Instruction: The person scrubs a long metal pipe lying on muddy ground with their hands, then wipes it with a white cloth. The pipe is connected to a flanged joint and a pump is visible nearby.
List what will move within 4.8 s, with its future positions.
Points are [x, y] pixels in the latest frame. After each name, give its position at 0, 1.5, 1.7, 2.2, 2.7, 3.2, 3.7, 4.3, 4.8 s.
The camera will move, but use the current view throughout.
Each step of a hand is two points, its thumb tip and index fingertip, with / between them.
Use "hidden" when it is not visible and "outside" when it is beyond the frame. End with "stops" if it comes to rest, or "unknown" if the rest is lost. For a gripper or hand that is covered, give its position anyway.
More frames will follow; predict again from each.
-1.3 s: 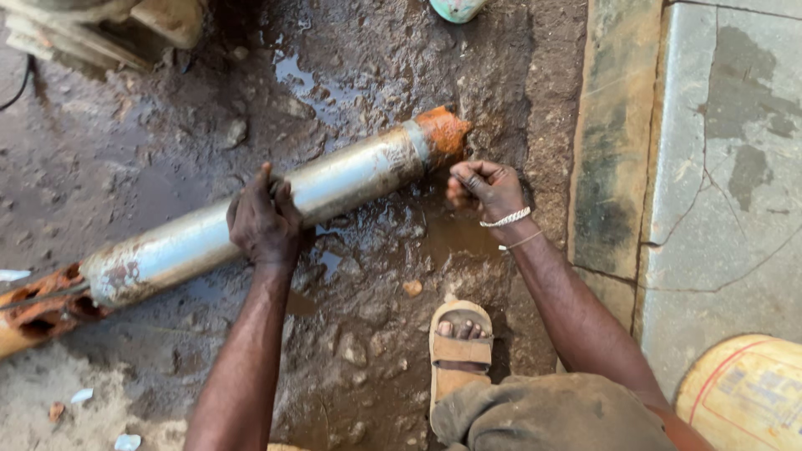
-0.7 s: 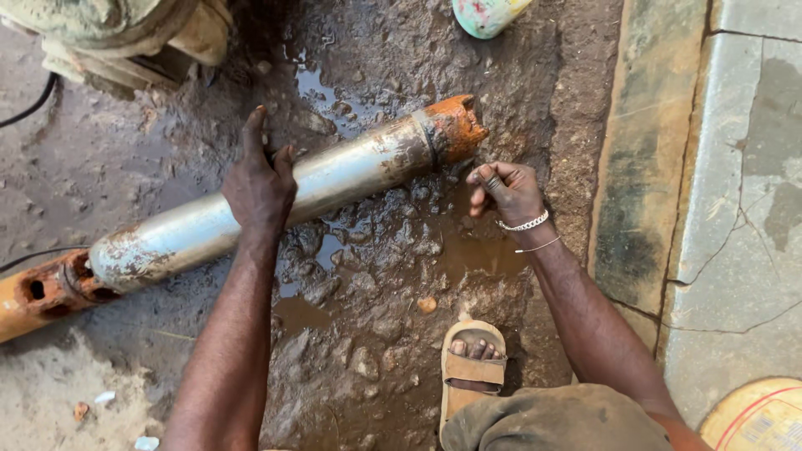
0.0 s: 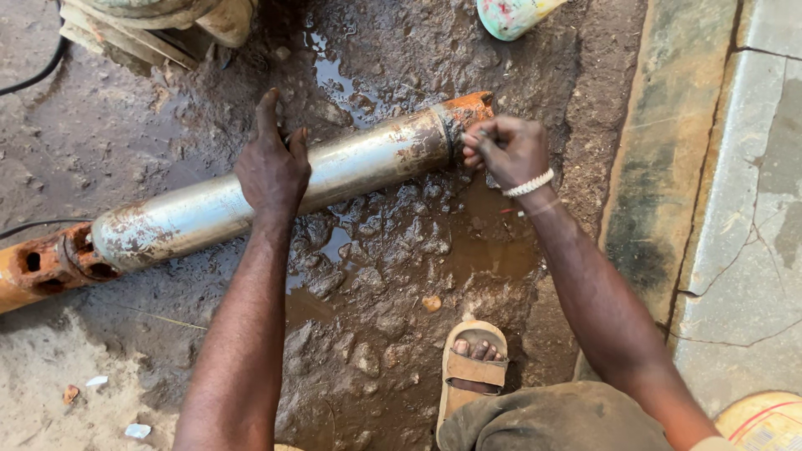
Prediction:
left hand: [301, 131]/[270, 95] [300, 125]/[264, 94] [297, 125]/[262, 95] [295, 124]/[260, 94] [289, 120]/[255, 92] [289, 122]/[259, 99] [288, 117]/[258, 94] stops
right hand: [474, 125]/[471, 130] [453, 168]/[456, 113] [459, 175]/[450, 114] [441, 169]/[447, 112] [427, 159]/[444, 108] [426, 154]/[441, 95] [430, 132]/[431, 94] [430, 162]/[438, 106] [435, 188]/[442, 115]

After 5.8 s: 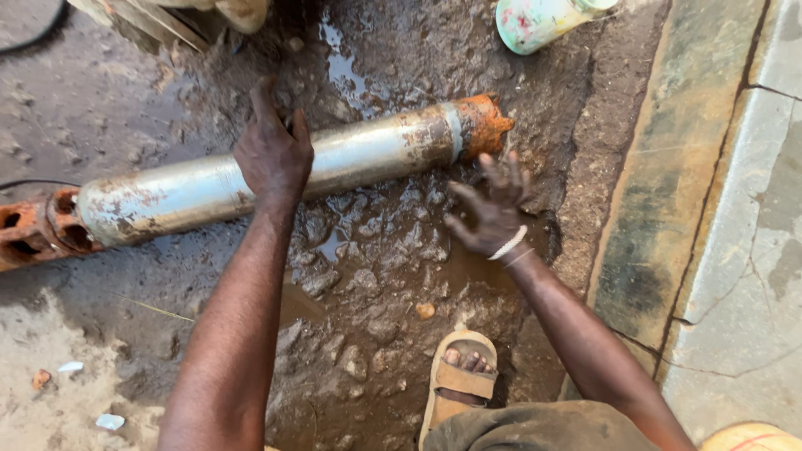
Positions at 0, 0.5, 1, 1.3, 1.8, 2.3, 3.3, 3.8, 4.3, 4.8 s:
long steel pipe with rusty orange ends: [248, 178] [253, 176] [253, 181] [254, 181] [253, 181] [245, 187] [241, 188] [246, 182] [237, 198] [263, 195]
right hand: [441, 211]/[451, 176] [440, 165]/[453, 109] [441, 207]/[465, 125] [441, 204]/[469, 142] [440, 151]/[449, 96] [449, 183]/[451, 109] [446, 154]/[457, 99] [453, 200]/[448, 120] [455, 223]/[461, 173] [487, 166]/[483, 97]

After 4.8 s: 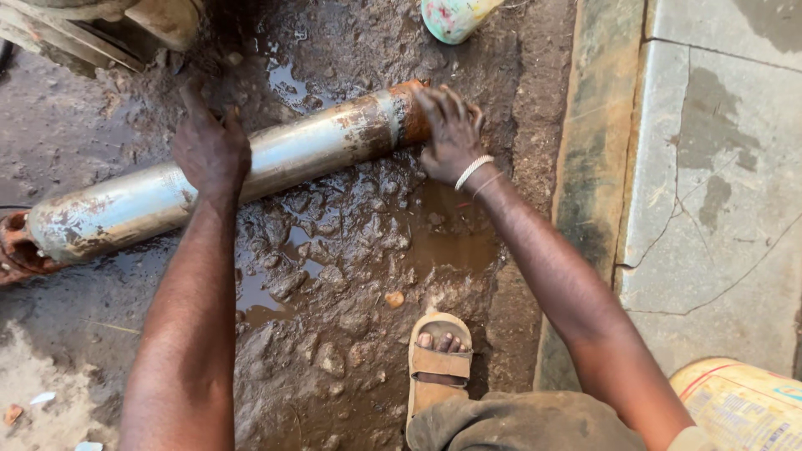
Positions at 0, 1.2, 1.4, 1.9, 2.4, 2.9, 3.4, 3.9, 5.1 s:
long steel pipe with rusty orange ends: [200, 183] [211, 205] [214, 230] [217, 235] [216, 254] [212, 260] [228, 306] stops
left hand: [234, 109]/[199, 81] [227, 171]/[203, 164] [230, 158]/[201, 149] [268, 168]/[236, 150] [274, 208]/[251, 199] [287, 218]/[286, 216] [373, 248]/[368, 254] [377, 232]/[377, 227] [318, 214]/[309, 213]
right hand: [430, 149]/[415, 83] [443, 127]/[452, 88] [446, 143]/[465, 109] [435, 136]/[438, 107] [467, 150]/[479, 145] [478, 171]/[491, 164] [368, 275]/[365, 257] [382, 265]/[379, 247] [411, 241]/[411, 229]

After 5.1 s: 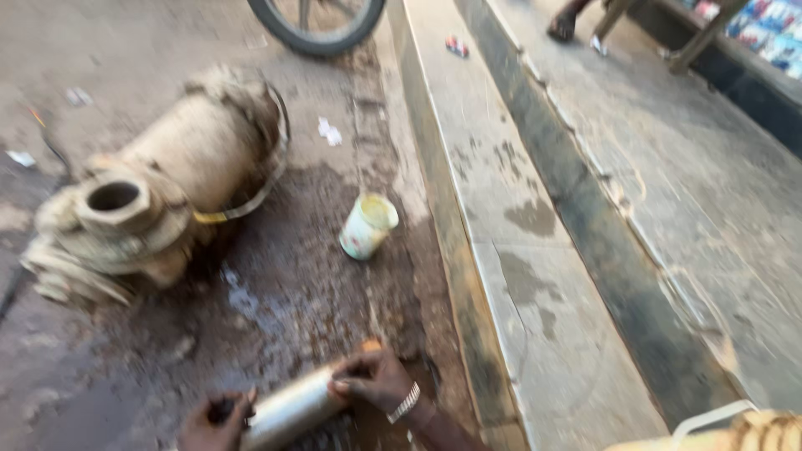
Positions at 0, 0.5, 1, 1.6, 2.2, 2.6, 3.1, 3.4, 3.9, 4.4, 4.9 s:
long steel pipe with rusty orange ends: [278, 411] [279, 410] [279, 416] outside outside outside outside outside outside outside outside
right hand: [339, 380]/[337, 370] [341, 373]/[337, 370] [346, 359]/[342, 360] [374, 331]/[372, 330] [360, 353]/[362, 347] [374, 371]/[363, 357] [367, 369]/[369, 361] [360, 393]/[368, 358] [372, 397]/[371, 360] [359, 397]/[364, 357] [364, 415]/[365, 366]

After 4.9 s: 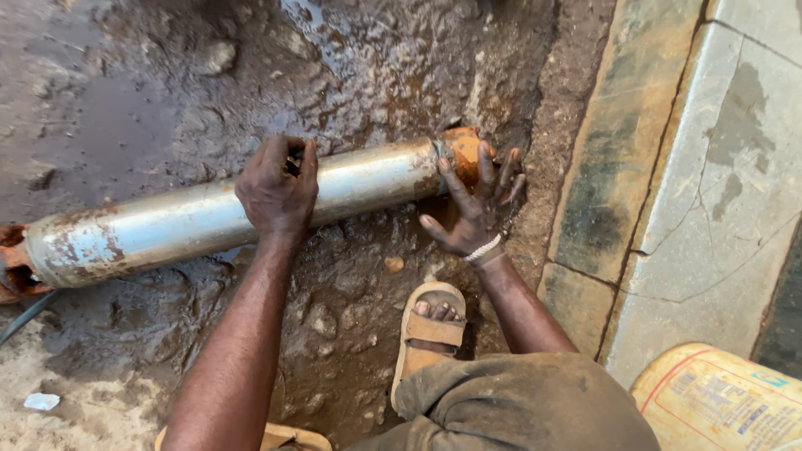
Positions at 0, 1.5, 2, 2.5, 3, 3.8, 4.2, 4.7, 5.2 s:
long steel pipe with rusty orange ends: [231, 213] [221, 222] [221, 221] [220, 222] [216, 223] [212, 223] [215, 225] [210, 225] [214, 229]
left hand: [307, 140]/[300, 151] [309, 148]/[297, 155] [301, 145]/[292, 156] [305, 146]/[294, 157] [304, 149]/[295, 159] [304, 151]/[284, 137] [304, 150]/[284, 137] [303, 149]/[279, 133] [305, 152]/[283, 138]
right hand: [429, 217]/[446, 163] [420, 211]/[454, 157] [411, 216]/[444, 163] [421, 209]/[448, 156] [441, 202]/[457, 151] [417, 203]/[445, 146] [416, 202]/[442, 141] [408, 221]/[435, 152] [418, 201]/[441, 143]

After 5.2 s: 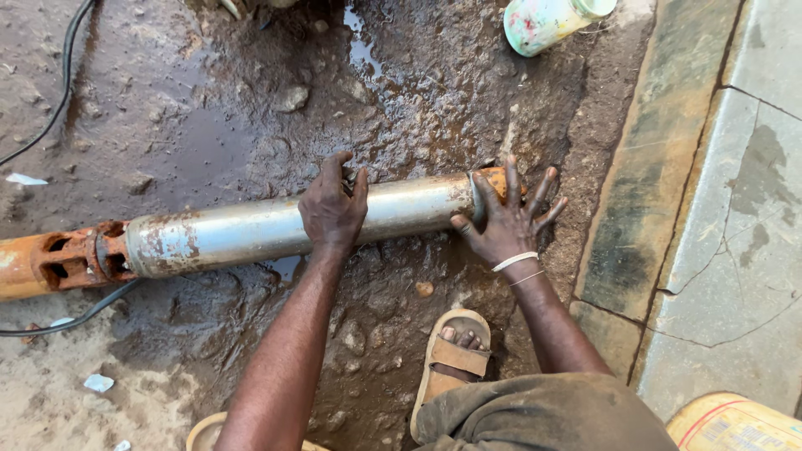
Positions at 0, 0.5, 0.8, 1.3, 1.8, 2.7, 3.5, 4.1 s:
right hand: [455, 223]/[481, 173] [460, 211]/[473, 173] [450, 221]/[474, 176] [452, 219]/[479, 169] [460, 213]/[475, 174] [444, 230]/[474, 175] [448, 231]/[489, 185] [452, 241]/[495, 204]

